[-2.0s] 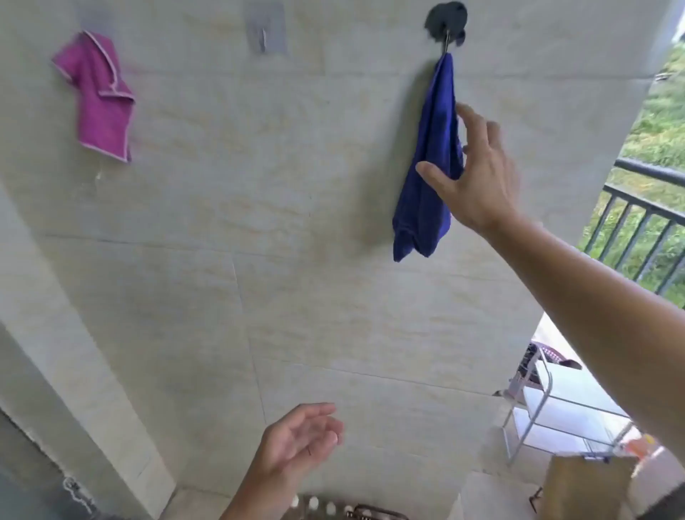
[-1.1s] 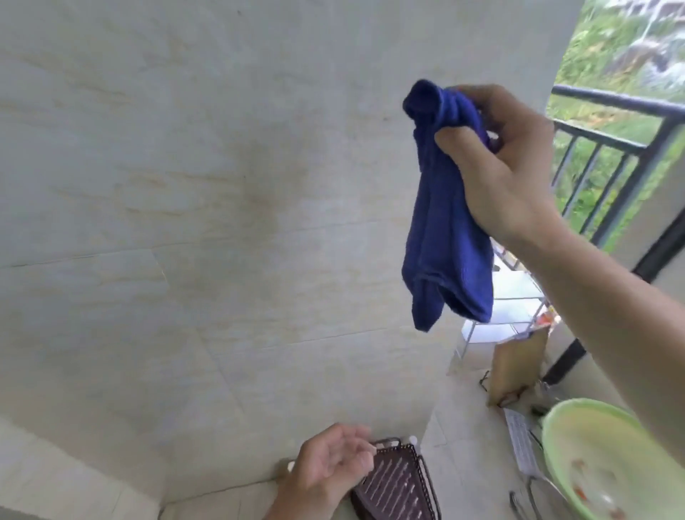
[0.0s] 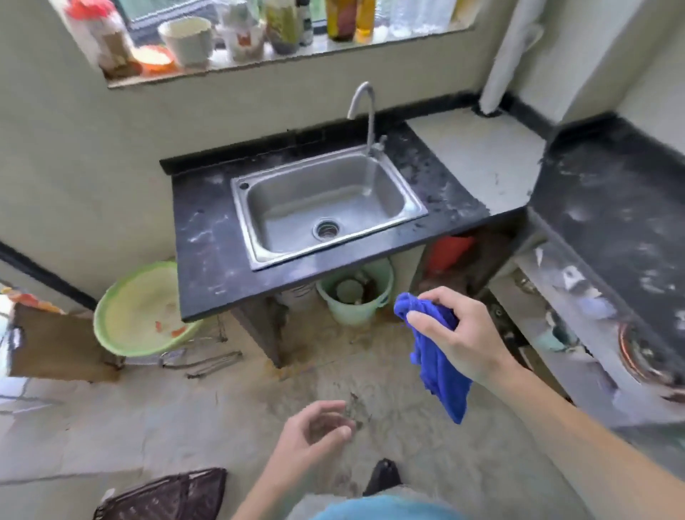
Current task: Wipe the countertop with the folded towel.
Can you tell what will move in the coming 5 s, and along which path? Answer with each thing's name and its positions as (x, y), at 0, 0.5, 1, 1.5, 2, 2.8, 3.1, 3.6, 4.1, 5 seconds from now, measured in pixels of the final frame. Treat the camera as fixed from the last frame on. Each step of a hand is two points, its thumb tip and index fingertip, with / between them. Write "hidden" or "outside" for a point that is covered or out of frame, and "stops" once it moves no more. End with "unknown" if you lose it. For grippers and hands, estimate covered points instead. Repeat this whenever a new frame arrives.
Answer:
blue towel: (435, 354) (605, 358) outside outside outside outside outside outside outside outside
left hand: (350, 440)/(347, 415) (496, 325)/(487, 328) (623, 365)/(621, 366) outside outside outside outside outside outside outside
right hand: (410, 315)/(412, 312) (611, 300)/(604, 309) outside outside outside outside outside outside outside outside

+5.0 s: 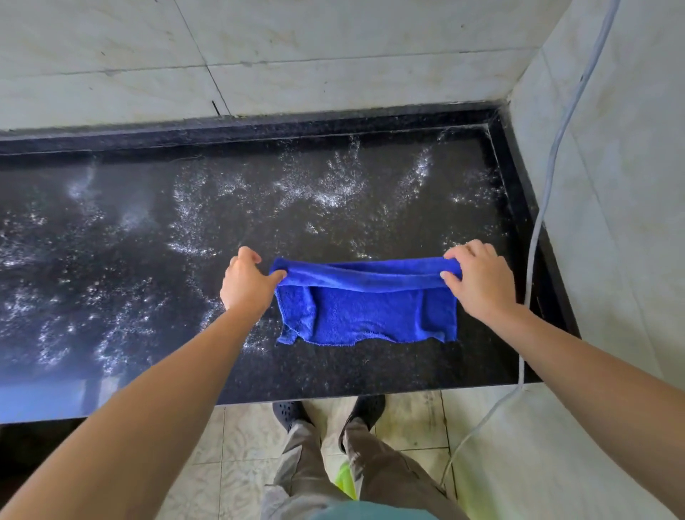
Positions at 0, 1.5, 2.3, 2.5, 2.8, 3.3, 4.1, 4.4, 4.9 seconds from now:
blue towel: (366, 302) (372, 323) (377, 330) (378, 325) (376, 323) (301, 331) (341, 326) (296, 326) (303, 320)
left hand: (281, 271)/(258, 262) (286, 291)/(292, 287) (298, 335)/(292, 330) (304, 339)/(289, 303) (306, 339)/(287, 301) (230, 382)/(227, 375) (310, 352)/(317, 311) (256, 356)/(254, 335) (248, 334)/(253, 322)
right hand: (444, 274)/(447, 261) (450, 278)/(447, 273) (452, 301)/(474, 295) (461, 301)/(471, 315) (459, 293)/(465, 296) (285, 308)/(296, 308) (371, 310)/(382, 313) (290, 321)/(303, 308) (290, 330)/(315, 304)

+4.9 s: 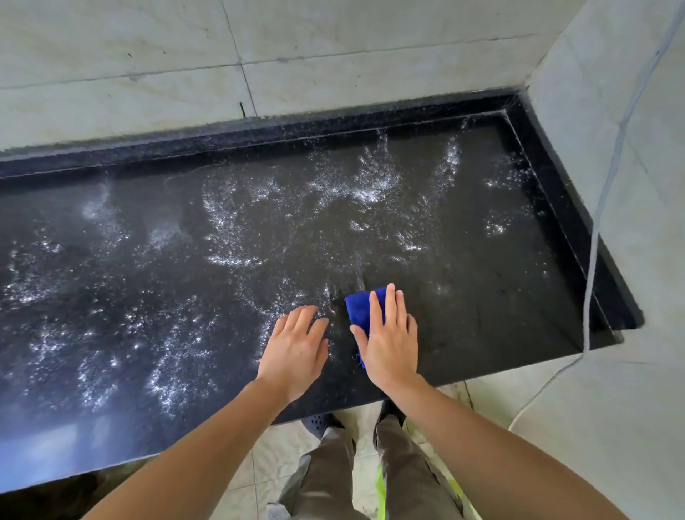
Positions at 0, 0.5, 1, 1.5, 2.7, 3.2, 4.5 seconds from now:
blue towel: (367, 318) (536, 335) (491, 295) (598, 340) (489, 289) (478, 258) (510, 198)
left hand: (323, 339)/(320, 327) (394, 303)/(388, 278) (396, 303)/(388, 276) (395, 303)/(387, 276) (396, 302)/(388, 278) (398, 301)/(389, 280) (379, 232)/(357, 216)
right hand: (356, 330)/(375, 301) (544, 330)/(558, 311) (492, 305)/(494, 285) (599, 350)/(612, 334) (499, 280)/(493, 265) (485, 245)/(483, 233) (520, 197)/(522, 181)

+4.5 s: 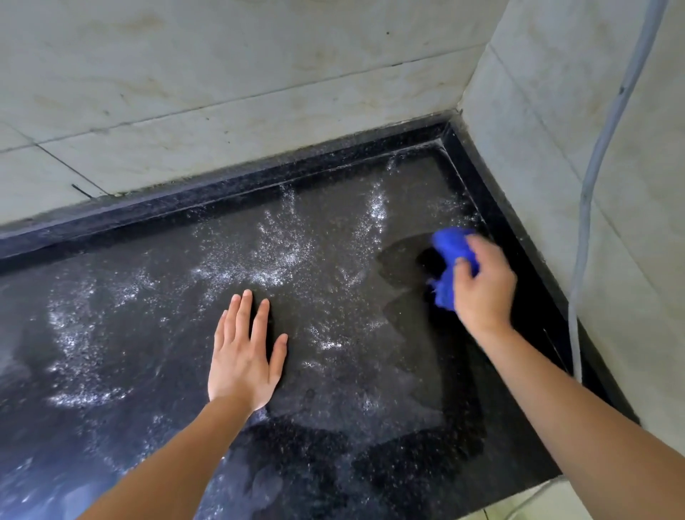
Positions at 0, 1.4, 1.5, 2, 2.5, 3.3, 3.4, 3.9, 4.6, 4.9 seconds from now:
blue towel: (452, 263) (366, 182) (344, 222) (293, 245) (319, 292) (454, 363) (488, 358) (454, 363) (452, 142) (465, 155)
right hand: (463, 263)/(465, 239) (378, 193)/(366, 170) (360, 216)/(331, 205) (305, 234)/(274, 231) (344, 295)/(312, 279) (465, 362)/(447, 335) (497, 373)/(485, 337) (474, 389)/(466, 346) (446, 163)/(441, 147) (456, 183)/(460, 169)

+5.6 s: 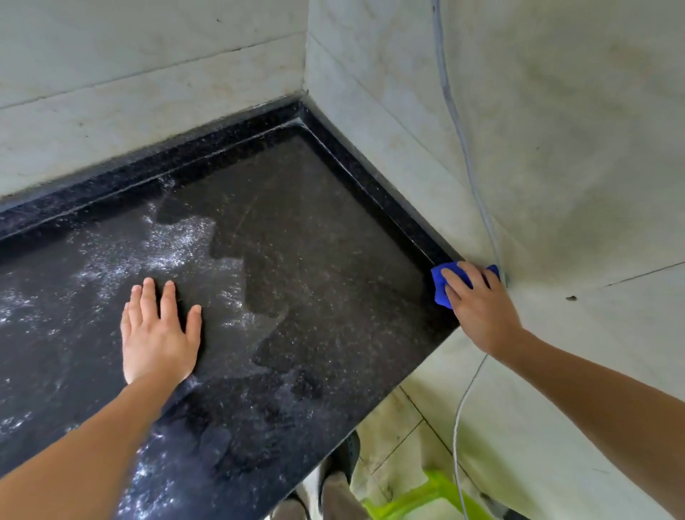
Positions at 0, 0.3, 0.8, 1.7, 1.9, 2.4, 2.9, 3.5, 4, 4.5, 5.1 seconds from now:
blue towel: (460, 281) (436, 301) (297, 117) (252, 167) (230, 196) (228, 263) (293, 276) (228, 313) (351, 343) (316, 367) (234, 319)
left hand: (193, 307)/(162, 285) (194, 307)/(163, 285) (192, 306)/(166, 291) (193, 308)/(166, 289) (193, 307)/(166, 290) (118, 365)/(102, 346) (120, 419)/(103, 382) (121, 418)/(103, 381) (118, 420)/(102, 382) (30, 465)/(27, 423) (3, 483)/outside
right hand: (478, 313)/(466, 293) (452, 300)/(440, 298) (304, 122)/(297, 107) (240, 142)/(245, 148) (214, 214)/(217, 189) (237, 278)/(225, 256) (298, 294)/(297, 271) (244, 329)/(234, 303) (356, 359)/(360, 337) (318, 372)/(324, 348) (236, 338)/(245, 312)

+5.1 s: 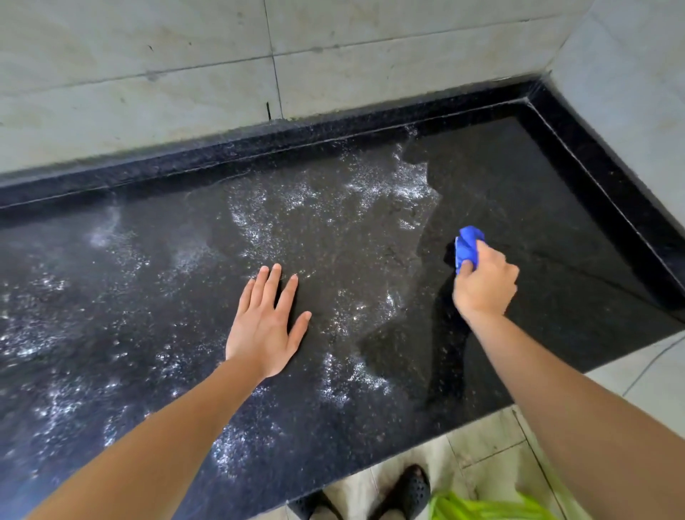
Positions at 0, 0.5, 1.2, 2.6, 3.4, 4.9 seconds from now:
blue towel: (468, 251) (463, 226) (425, 186) (360, 214) (428, 128) (301, 224)
left hand: (305, 310)/(289, 278) (305, 310)/(290, 280) (303, 311)/(288, 280) (287, 292)/(289, 255) stops
right hand: (468, 267)/(477, 248) (461, 229)/(473, 210) (430, 205)/(434, 186) (370, 204)/(348, 193) (424, 127)/(437, 120) (317, 210)/(288, 209)

